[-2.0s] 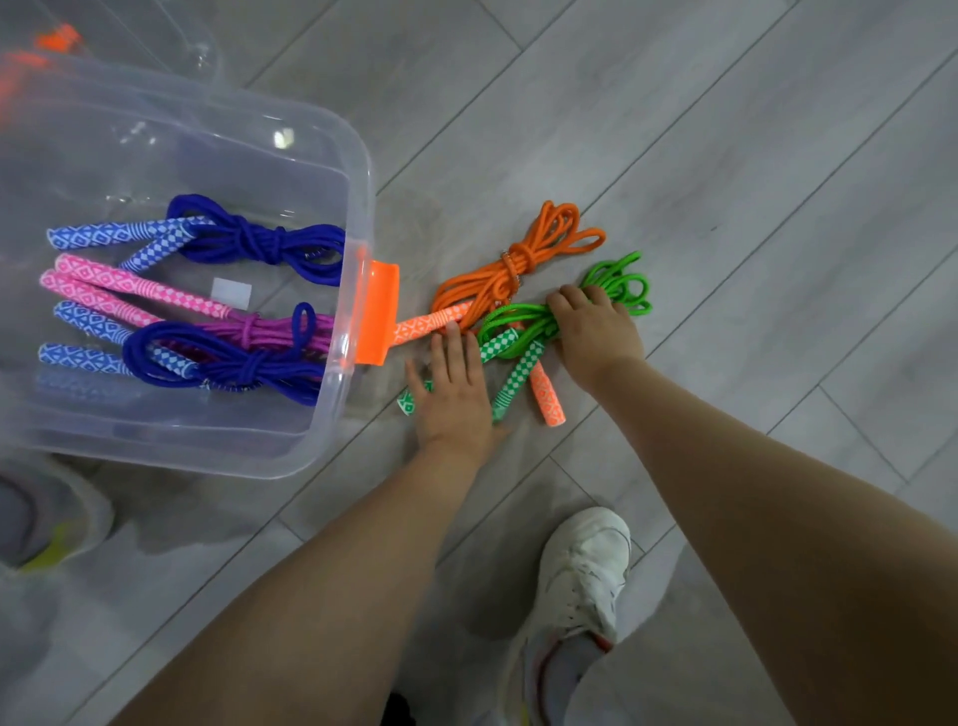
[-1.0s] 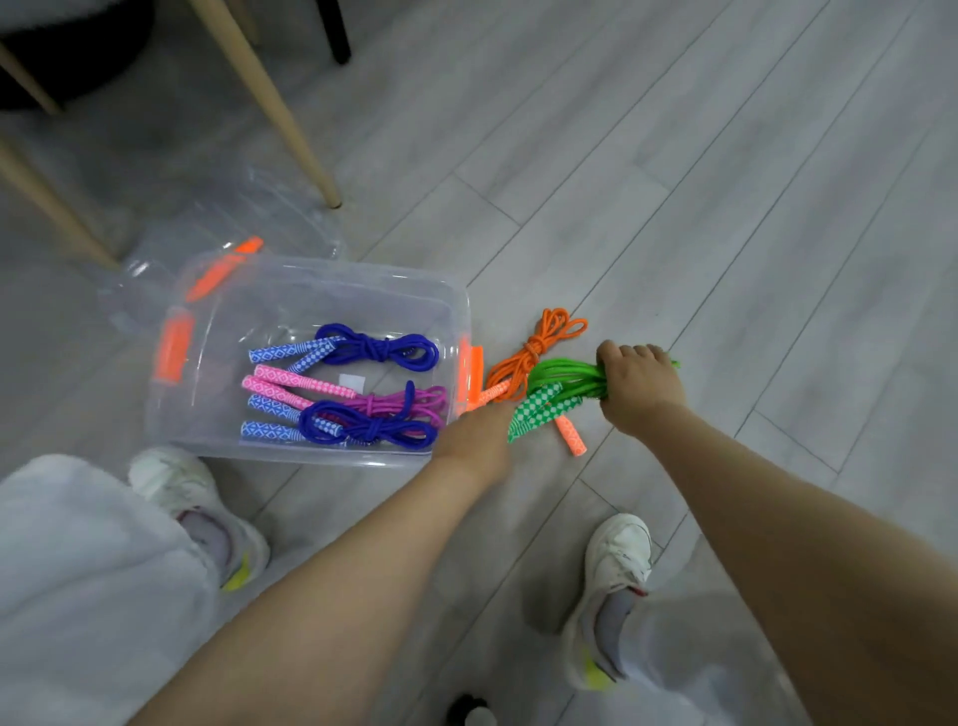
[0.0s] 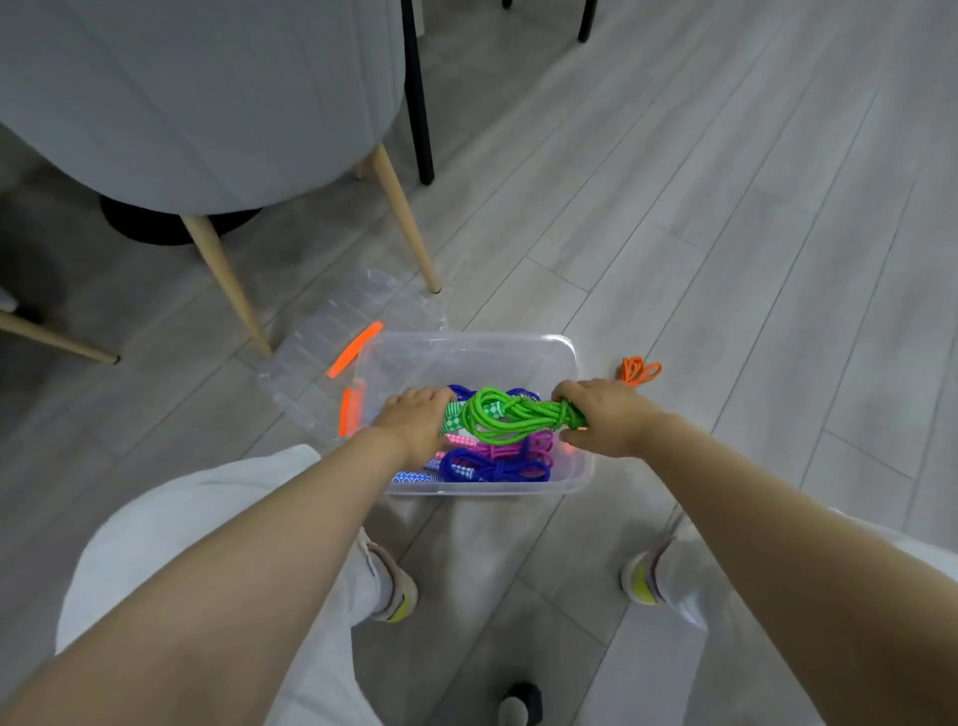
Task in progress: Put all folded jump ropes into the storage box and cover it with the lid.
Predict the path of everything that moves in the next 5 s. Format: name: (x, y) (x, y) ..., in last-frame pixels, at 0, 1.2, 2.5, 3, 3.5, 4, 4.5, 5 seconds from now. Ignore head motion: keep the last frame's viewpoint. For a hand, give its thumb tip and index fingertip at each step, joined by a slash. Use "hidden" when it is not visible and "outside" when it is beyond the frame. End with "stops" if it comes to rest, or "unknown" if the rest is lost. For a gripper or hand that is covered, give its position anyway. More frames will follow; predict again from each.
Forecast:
green jump rope: (509, 413) (484, 429) (479, 425) (472, 429) stops
orange jump rope: (633, 373) (633, 373) (633, 373) (633, 373) (633, 373) (617, 400) (623, 404) (618, 418)
left hand: (450, 439)/(447, 400) (445, 446)/(442, 426) (454, 429)/(448, 397) (561, 395)/(552, 366) (649, 418)/(614, 386) (646, 428)/(590, 401) (654, 426)/(599, 399) (614, 451)/(598, 423)
right hand: (561, 431)/(555, 397) (527, 421)/(516, 406) (526, 431)/(512, 405) (609, 397)/(596, 384) (651, 410)/(636, 384) (637, 391)/(622, 374) (637, 392)/(637, 380) (642, 410)/(642, 398)

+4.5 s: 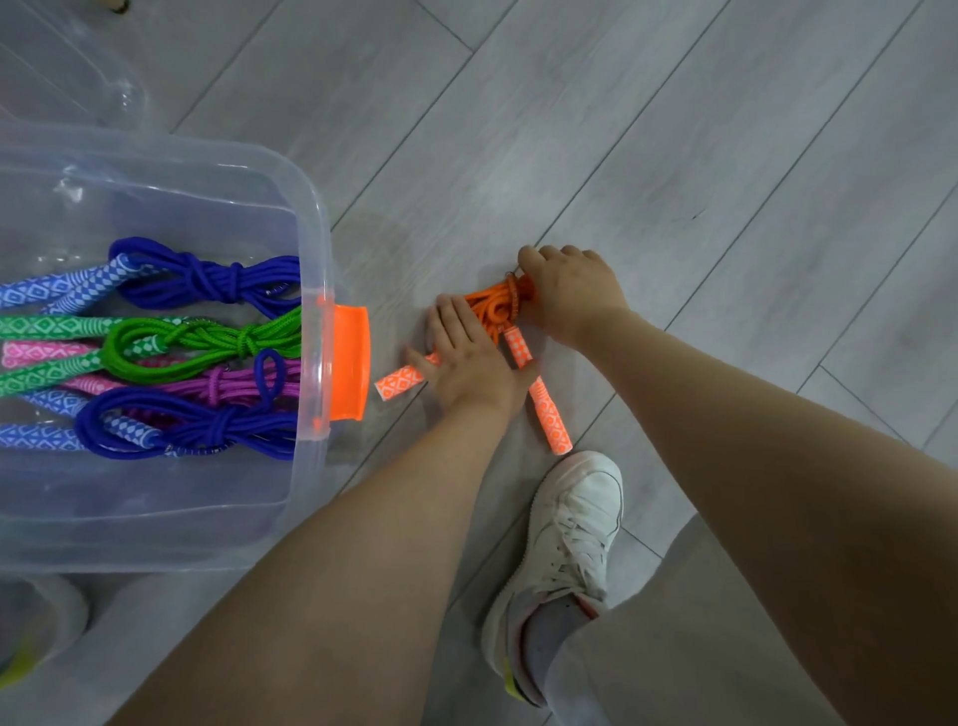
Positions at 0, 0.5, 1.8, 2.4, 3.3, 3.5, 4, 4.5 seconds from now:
orange jump rope: (494, 307) (483, 332) (117, 286) (185, 297) (220, 314) stops
clear lid with orange handle: (45, 75) (45, 75) (45, 75) (45, 75) (45, 75) (45, 75) (34, 162) outside
left hand: (538, 354)/(449, 296) (461, 393)/(442, 340) outside (39, 353)/(62, 266) outside outside outside outside
right hand: (520, 288)/(529, 262) (525, 322)/(533, 297) (131, 301)/(110, 263) (178, 366)/(187, 299) outside (17, 102)/(6, 33) (73, 112)/(91, 58) outside

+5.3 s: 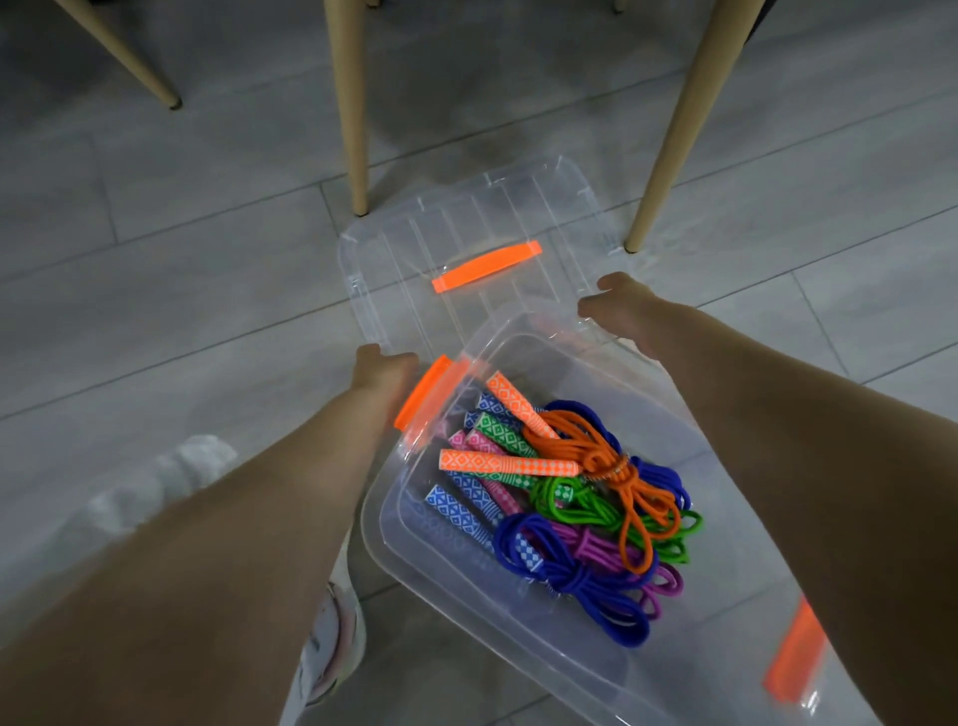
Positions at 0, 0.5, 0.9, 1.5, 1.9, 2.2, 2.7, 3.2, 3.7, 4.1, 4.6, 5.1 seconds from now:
clear lid with orange handle: (486, 268) (489, 268) (470, 267) (499, 222) (526, 254) (586, 398) (610, 610) (602, 598) (595, 574) (599, 587) stops
left hand: (411, 359)/(378, 349) (416, 355)/(366, 326) (359, 334)/(323, 314) (304, 301)/(285, 262) (273, 318)/(248, 267) (313, 430)/(306, 367) (372, 655)/(378, 542) (355, 603)/(361, 528) (398, 549)/(327, 496) (397, 559)/(404, 502) (382, 553)/(398, 516) (459, 537)/(417, 461)
right hand: (585, 308)/(602, 294) (590, 301)/(627, 275) (595, 286)/(611, 285) (690, 289)/(705, 289) (770, 330)/(787, 331) (821, 539)/(865, 564) outside outside outside/(810, 707) outside/(827, 713) outside/(839, 720) outside/(827, 700)

